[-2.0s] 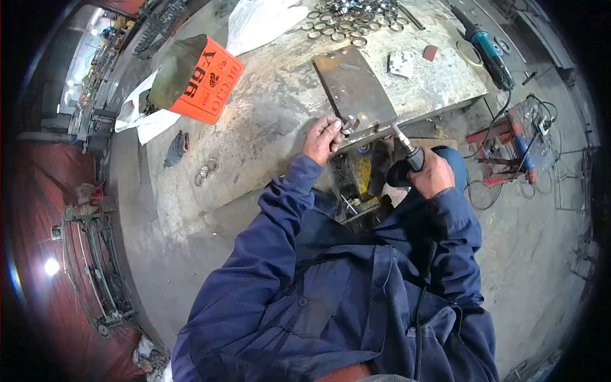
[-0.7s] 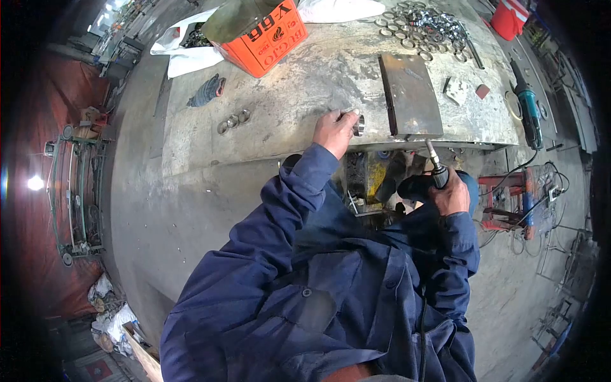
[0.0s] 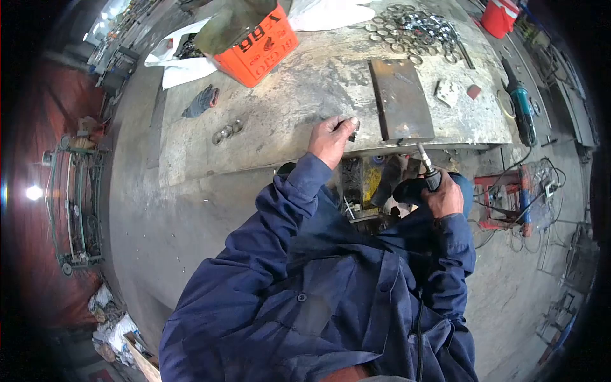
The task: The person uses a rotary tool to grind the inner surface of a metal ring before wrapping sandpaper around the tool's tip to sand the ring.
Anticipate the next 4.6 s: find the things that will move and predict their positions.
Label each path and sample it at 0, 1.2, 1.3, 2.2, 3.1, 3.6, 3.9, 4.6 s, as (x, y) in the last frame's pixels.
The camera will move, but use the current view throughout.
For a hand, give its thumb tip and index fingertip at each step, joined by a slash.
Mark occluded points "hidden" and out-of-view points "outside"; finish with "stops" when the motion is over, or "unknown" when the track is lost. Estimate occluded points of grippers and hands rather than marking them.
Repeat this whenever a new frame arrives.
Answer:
green and black rotary die grinder: (433, 180) (415, 161) (412, 161) (433, 174) (449, 171) (455, 125) (412, 183) (388, 190)
small metal ring: (353, 129) (406, 128) (405, 129) (404, 130) hidden hidden hidden hidden
worn sandpaper wrap: (421, 149) (406, 135) (404, 137) (421, 144) (443, 136) hidden (469, 31) (416, 72)
left hand: (355, 120)/(355, 128) (409, 128)/(398, 131) (407, 127)/(397, 132) (405, 124)/(392, 131) (264, 35)/(264, 38) (450, 164)/(438, 105) (385, 200)/(395, 153) (411, 78)/(426, 95)
right hand: (425, 190)/(436, 175) (418, 173)/(423, 167) (415, 174)/(421, 169) (427, 186)/(435, 175) (437, 180)/(446, 167) (466, 21)/(461, 21) (424, 110)/(427, 94) (386, 143)/(381, 126)

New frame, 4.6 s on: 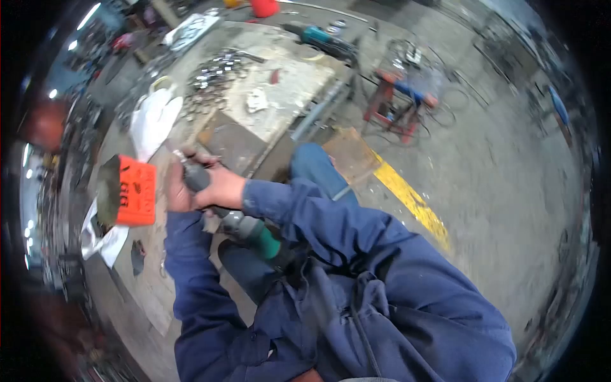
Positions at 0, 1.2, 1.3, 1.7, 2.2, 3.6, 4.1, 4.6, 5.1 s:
green and black rotary die grinder: (229, 218) (241, 233) (242, 230) (252, 222) (244, 226) (228, 200) (232, 210) (231, 242) (229, 250)
red sandpaper piece: (275, 76) (275, 76) (275, 76) (275, 76) (275, 76) (273, 77) (246, 62) (191, 143) (185, 158)
worn sandpaper wrap: (173, 148) (204, 141) (206, 141) (219, 133) hidden hidden hidden hidden hidden
left hand: (173, 155)/(195, 147) (212, 155)/(221, 146) (213, 154)/(223, 145) (232, 145)/(242, 140) (216, 154)/(223, 157) (189, 170)/(195, 167) (196, 160)/(212, 152) (199, 180)/(214, 172) (186, 187)/(214, 178)
right hand: (192, 201)/(192, 191) (214, 131)/(212, 131) (217, 129)/(211, 136) (218, 131)/(221, 134) unknown

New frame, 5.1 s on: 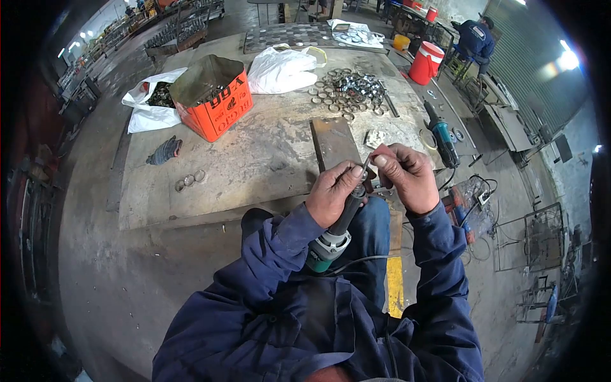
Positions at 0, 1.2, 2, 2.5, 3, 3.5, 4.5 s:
green and black rotary die grinder: (334, 237) (332, 237) (331, 239) (332, 248) stops
red sandpaper piece: (383, 153) (382, 147) (368, 149) (373, 174) (374, 164) (357, 171) (370, 172)
left hand: (357, 167)/(369, 180) (352, 166)/(363, 180) (373, 183)/(365, 182) (383, 192)/(366, 184) (370, 189)/(359, 188) (367, 186)/(352, 178) (373, 189)/(366, 190)
right hand: (377, 159)/(377, 168) (376, 154)/(376, 161) (378, 160)/(382, 161) (385, 178)/(391, 186) (378, 169)/(381, 169) (375, 171)/(378, 173) (373, 177)/(373, 176)

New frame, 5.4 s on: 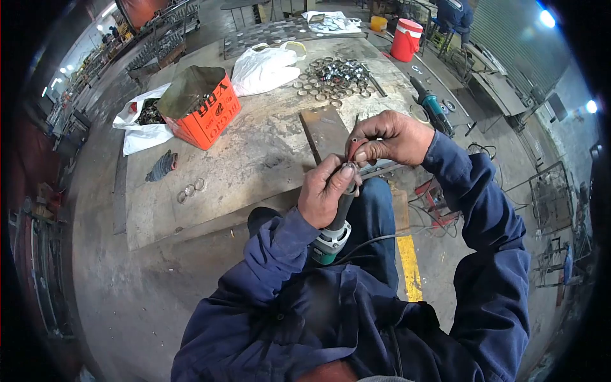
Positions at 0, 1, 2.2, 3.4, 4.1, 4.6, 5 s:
green and black rotary die grinder: (333, 229) (324, 234) (321, 236) (319, 233) (312, 240) (317, 233) (320, 226)
red sandpaper piece: (355, 148) (349, 156) (335, 155) (333, 149) (329, 155) (331, 141) (334, 140)
left hand: (349, 170)/(354, 166) (337, 172)/(352, 184) (335, 176)/(334, 172) (329, 166)/(331, 168) (331, 169)/(321, 167) (331, 161)/(325, 158) (328, 154)/(337, 161)
right hand: (359, 161)/(352, 154) (357, 163)/(348, 160) (343, 162)/(330, 160) (336, 159)/(328, 151) (327, 158)/(334, 151) (329, 149)/(335, 143) (336, 147)/(332, 140)

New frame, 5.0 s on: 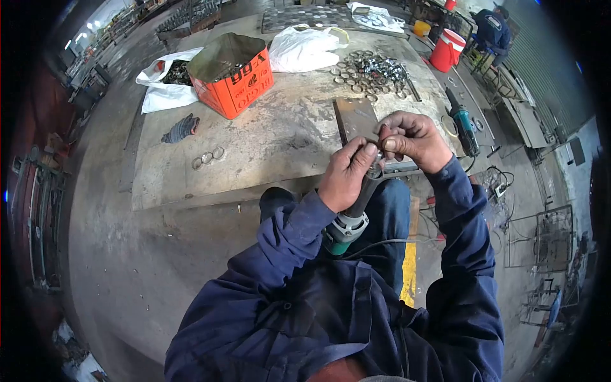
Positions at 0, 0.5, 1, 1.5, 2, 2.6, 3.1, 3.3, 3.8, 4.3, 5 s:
green and black rotary die grinder: (350, 220) (353, 212) (350, 205) (351, 192) (357, 177) (354, 199) (345, 211) (346, 212) (347, 215) stops
red sandpaper piece: (384, 135) (382, 126) (370, 119) (353, 114) (341, 114) (364, 117) (364, 122) (363, 122) (371, 126) (377, 126) (380, 128)
thin roll of masking tape: (449, 126) (449, 126) (449, 126) (449, 126) (450, 123) (387, 137) (388, 139) (388, 138) (384, 149) stops
left hand: (373, 147)/(378, 156) (374, 146)/(375, 150) (366, 133)/(370, 143) (354, 122)/(358, 137) (342, 120)/(346, 135) (363, 129)/(367, 144) (362, 134)/(367, 149) (363, 135)/(367, 150) (367, 140)/(366, 150) (373, 143)/(367, 152) (376, 145)/(373, 152)
right hand: (386, 142)/(381, 134) (375, 132)/(389, 135) (360, 120)/(376, 125) (469, 127)/(469, 128) (450, 134)/(450, 131) (410, 137)/(401, 131) (406, 125)/(399, 123) (410, 123)/(405, 123) (391, 144)/(391, 137) (382, 139)/(388, 130) (385, 142)/(390, 135)

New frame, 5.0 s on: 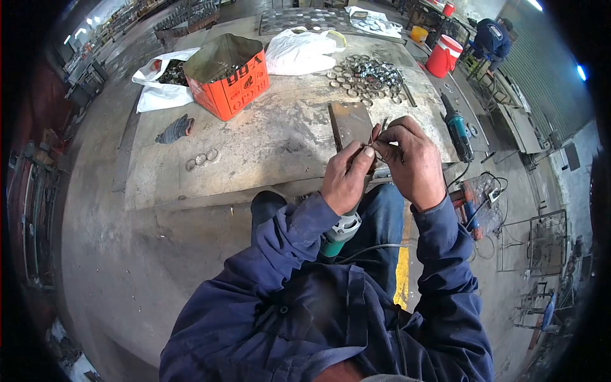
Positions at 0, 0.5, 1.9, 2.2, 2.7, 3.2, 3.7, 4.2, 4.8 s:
green and black rotary die grinder: (344, 223) (347, 227) (353, 222) (352, 221) (341, 224) (329, 227) (327, 226) (328, 231) (324, 233)
red sandpaper piece: (375, 134) (383, 138) (390, 137) (390, 139) hidden hidden hidden hidden hidden
thin roll of masking tape: (384, 153) (396, 163) (414, 164) hidden hidden hidden hidden hidden hidden
left hand: (371, 150)/(368, 157) (372, 153)/(377, 165) (387, 159)/(376, 159) (384, 160)/(385, 162) (391, 143)/(359, 134) (361, 148)/(330, 140) (349, 143)/(316, 132) (332, 158)/(304, 148) (329, 163)/(305, 149)
right hand: (380, 147)/(385, 140) (398, 137)/(390, 126) (408, 161)/(409, 141) (395, 154)/(394, 142) (376, 155)/(369, 152) (349, 160)/(345, 157) (334, 156)/(328, 154) (329, 166)/(327, 160) (326, 171)/(322, 164)

